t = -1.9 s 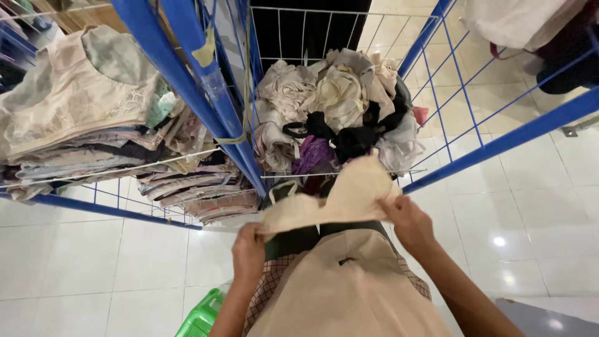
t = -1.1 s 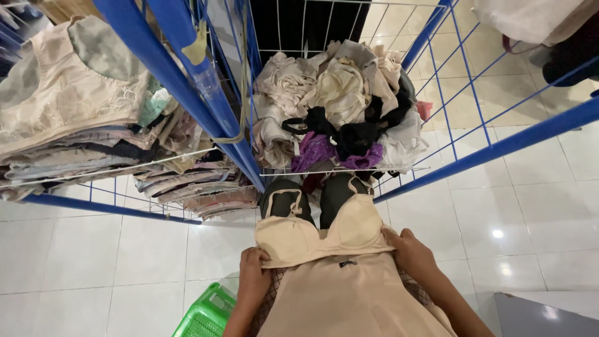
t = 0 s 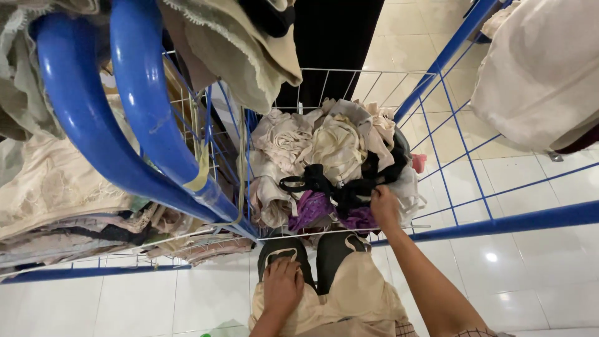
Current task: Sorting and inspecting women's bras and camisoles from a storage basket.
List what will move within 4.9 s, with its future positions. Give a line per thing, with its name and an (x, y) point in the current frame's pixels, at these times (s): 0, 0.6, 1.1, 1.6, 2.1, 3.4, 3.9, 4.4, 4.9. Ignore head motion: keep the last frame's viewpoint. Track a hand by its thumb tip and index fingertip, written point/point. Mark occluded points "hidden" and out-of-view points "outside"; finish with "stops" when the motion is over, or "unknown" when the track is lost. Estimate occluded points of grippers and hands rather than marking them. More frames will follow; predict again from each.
black bra: (348, 192) (344, 197) (341, 256) (343, 312) (335, 326) (331, 326) outside (334, 289) outside
left hand: (300, 273)/(297, 263) (317, 245)/(299, 223) (282, 235)/(274, 218) (253, 273)/(256, 250) (285, 333)/(290, 311) outside/(281, 306) (300, 313)/(292, 284) (287, 280)/(278, 257) (312, 255)/(306, 233)
right hand: (375, 191)/(377, 186) (368, 178)/(366, 176) (402, 213)/(414, 217) (427, 218)/(426, 211) (407, 308)/(395, 287) (398, 299)/(381, 277) (348, 295)/(352, 263) (351, 248)/(360, 224) (350, 171)/(346, 163)

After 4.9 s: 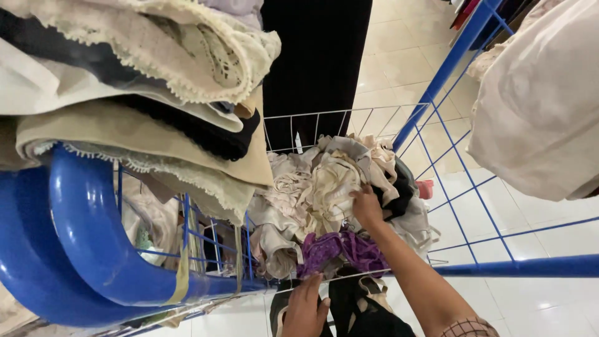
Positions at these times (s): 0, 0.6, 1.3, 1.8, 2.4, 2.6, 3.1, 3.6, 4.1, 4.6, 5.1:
cream bra: (334, 190) (339, 189) (305, 262) (319, 279) (331, 321) (336, 318) (360, 334) outside outside outside outside
left hand: (326, 300)/(316, 275) (323, 297)/(315, 273) (280, 288)/(283, 279) (295, 300)/(304, 280) outside (338, 333)/(299, 324) outside/(260, 326) outside outside outside/(312, 334) outside/(311, 324)
right hand: (355, 200)/(350, 192) (364, 165)/(354, 155) (309, 335)/(302, 334) (335, 282)/(331, 236) (336, 297)/(360, 266) outside/(348, 306) (433, 321)/(433, 300) outside outside/(428, 331) outside/(382, 305) (346, 239)/(354, 219)

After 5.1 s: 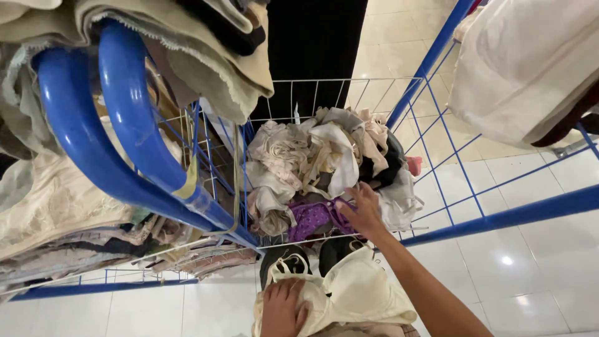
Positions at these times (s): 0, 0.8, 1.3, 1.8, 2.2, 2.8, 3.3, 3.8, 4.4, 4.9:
white padded bra: (341, 159) (346, 149) (351, 246) (327, 243) (324, 235) (320, 234) (331, 250) (331, 290) stops
left hand: (306, 306)/(301, 279) (292, 267)/(283, 246) (327, 295)/(303, 242) (294, 277)/(287, 241) (312, 283)/(295, 248) (303, 286)/(299, 253) (248, 296)/(251, 273) outside/(274, 308) outside/(269, 316) (300, 315)/(287, 289)
right hand: (339, 206)/(347, 189) (376, 167)/(379, 131) (368, 238)/(355, 216) (363, 239)/(349, 232) (320, 278)/(352, 228) (337, 256)/(359, 219) (403, 250)/(400, 228) (399, 300)/(384, 271) (407, 315)/(391, 279) (355, 296)/(363, 264)

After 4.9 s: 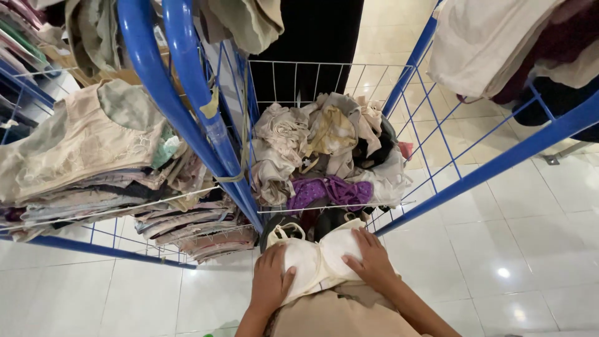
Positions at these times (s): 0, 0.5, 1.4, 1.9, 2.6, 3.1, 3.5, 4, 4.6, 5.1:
white padded bra: (321, 260) (331, 252) (331, 252) (331, 252) (331, 252) (331, 252) (331, 252) (331, 252) hidden hidden
white bandeau camisole: hidden hidden (328, 114) (345, 118) (339, 136) (356, 164) (340, 189) (338, 210) (326, 254) (331, 261)
light pink garment: hidden hidden (279, 182) (301, 181) hidden hidden (312, 180) stops
left hand: (294, 268)/(283, 246) (278, 241)/(273, 220) (308, 183)/(292, 171) (340, 190)/(337, 175) (329, 169)/(316, 131) (329, 181)/(337, 153) (269, 212)/(276, 188) (254, 222)/(267, 206) (286, 294)/(287, 268) (269, 294)/(262, 266)
right hand: (346, 257)/(355, 231) (349, 218)/(356, 204) (341, 147)/(333, 140) (357, 150)/(357, 140) (363, 149)/(355, 126) (371, 177)/(354, 155) (379, 169)/(379, 155) (399, 178)/(400, 165) (396, 270)/(379, 250) (405, 272)/(393, 248)

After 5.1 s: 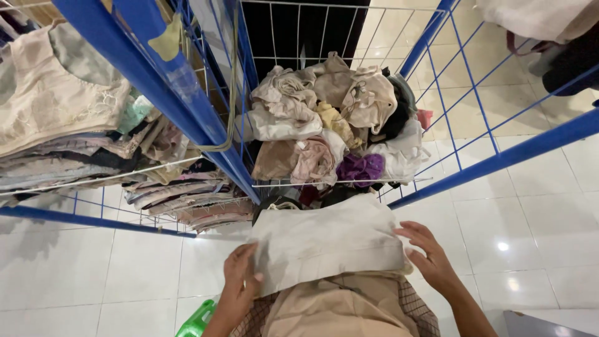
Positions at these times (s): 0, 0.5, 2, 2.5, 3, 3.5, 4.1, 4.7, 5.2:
white bandeau camisole: (328, 243) (319, 250) (332, 249) (332, 272) stops
off-white dotted bra: hidden hidden (364, 119) (381, 145) (340, 170) (336, 176) (322, 209) (318, 191) (329, 199)
left hand: (260, 274)/(254, 245) (252, 258)/(252, 251) (357, 235)/(354, 214) (340, 190)/(317, 164) (261, 181)/(256, 160) (252, 200)/(249, 176) (265, 210)/(264, 188) (255, 215)/(250, 188) (255, 216)/(250, 189)
right hand: (407, 255)/(395, 230) (381, 230)/(381, 235) (386, 103)/(376, 97) (427, 114)/(396, 105) (403, 154)/(388, 147) (410, 148)/(391, 144) (359, 206)/(359, 186) (379, 186)/(376, 173) (377, 202)/(386, 189)

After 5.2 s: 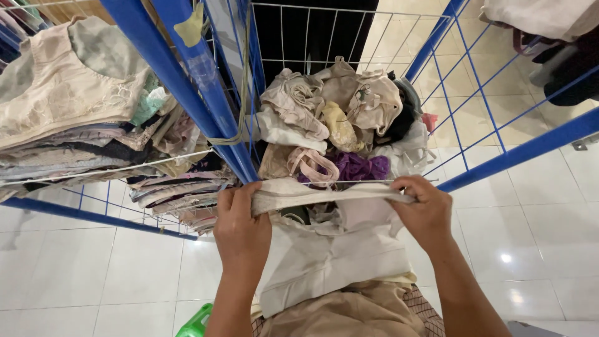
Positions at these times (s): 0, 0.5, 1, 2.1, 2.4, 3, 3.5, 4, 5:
off-white dotted bra: (332, 198) (330, 245) (328, 260) (329, 254) (328, 253) (325, 256) (334, 247) stops
pale peach camisole: (374, 103) (374, 103) (374, 103) (374, 103) (374, 103) (374, 103) (374, 103) (367, 107) (334, 168)
left hand: (260, 211)/(256, 184) (245, 285)/(254, 249) (254, 297)/(260, 265) (295, 277)/(269, 248) (294, 275)/(270, 244) (296, 248)/(290, 228) (290, 250)/(283, 236) (286, 246)/(285, 238) (317, 189)/(306, 162)
right hand: (380, 203)/(389, 191) (415, 243)/(400, 225) (406, 252)/(388, 233) (277, 214)/(280, 217) (300, 206)/(301, 204) (339, 238)/(342, 217) (375, 142)/(379, 139) (377, 115)/(374, 111) (336, 132)/(321, 114)

